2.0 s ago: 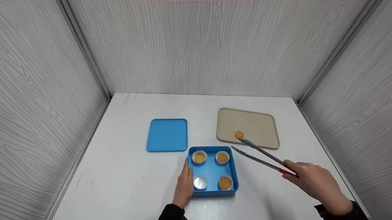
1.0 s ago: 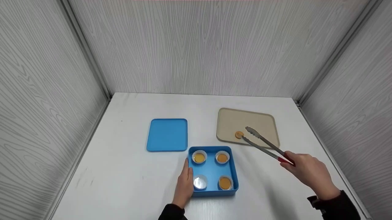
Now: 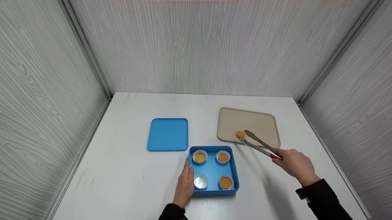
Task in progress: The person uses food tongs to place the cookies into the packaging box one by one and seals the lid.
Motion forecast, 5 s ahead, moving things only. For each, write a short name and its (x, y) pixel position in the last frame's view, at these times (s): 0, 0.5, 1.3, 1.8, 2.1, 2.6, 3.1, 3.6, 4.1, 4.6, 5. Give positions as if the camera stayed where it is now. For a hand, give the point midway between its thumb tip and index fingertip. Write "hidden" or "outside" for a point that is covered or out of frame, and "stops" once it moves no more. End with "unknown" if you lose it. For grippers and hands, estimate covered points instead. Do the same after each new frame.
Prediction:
round golden cookie: (240, 134) (240, 134) (240, 134) (240, 134) (242, 135) (243, 138) (243, 138) (247, 136) (247, 135) (249, 134) (246, 128)

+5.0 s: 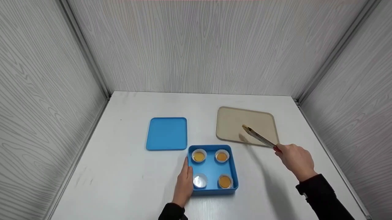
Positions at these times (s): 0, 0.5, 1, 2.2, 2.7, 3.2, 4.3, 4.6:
metal tongs with red handles: (274, 147) (270, 146) (263, 150) (250, 173) (249, 179) stops
round golden cookie: (245, 127) (237, 124) (224, 126) (204, 162) (202, 172) (200, 178) stops
right hand: (275, 152) (271, 149) (263, 150) (253, 173) (251, 179) stops

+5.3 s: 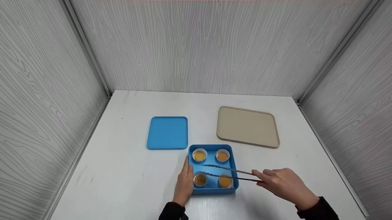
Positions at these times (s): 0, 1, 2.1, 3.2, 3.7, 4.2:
metal tongs with red handles: (252, 177) (271, 162) (280, 153) (272, 159) stops
right hand: (253, 176) (272, 161) (280, 160) (271, 166) (268, 167) (267, 168)

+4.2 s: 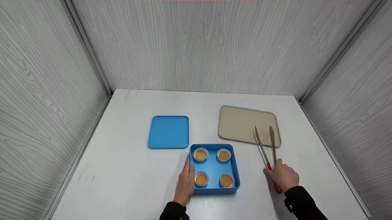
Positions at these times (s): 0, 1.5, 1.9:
right hand: (268, 167) (270, 159) (263, 156)

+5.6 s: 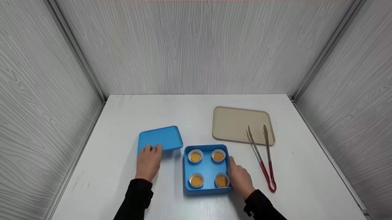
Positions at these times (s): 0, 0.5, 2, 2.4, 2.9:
square blue lid: (160, 141) (159, 140) (171, 131) (184, 127) (201, 135)
left hand: (155, 148) (156, 146) (163, 124) (175, 121) (190, 123)
right hand: (227, 159) (227, 159) (227, 143) (219, 138) (214, 134)

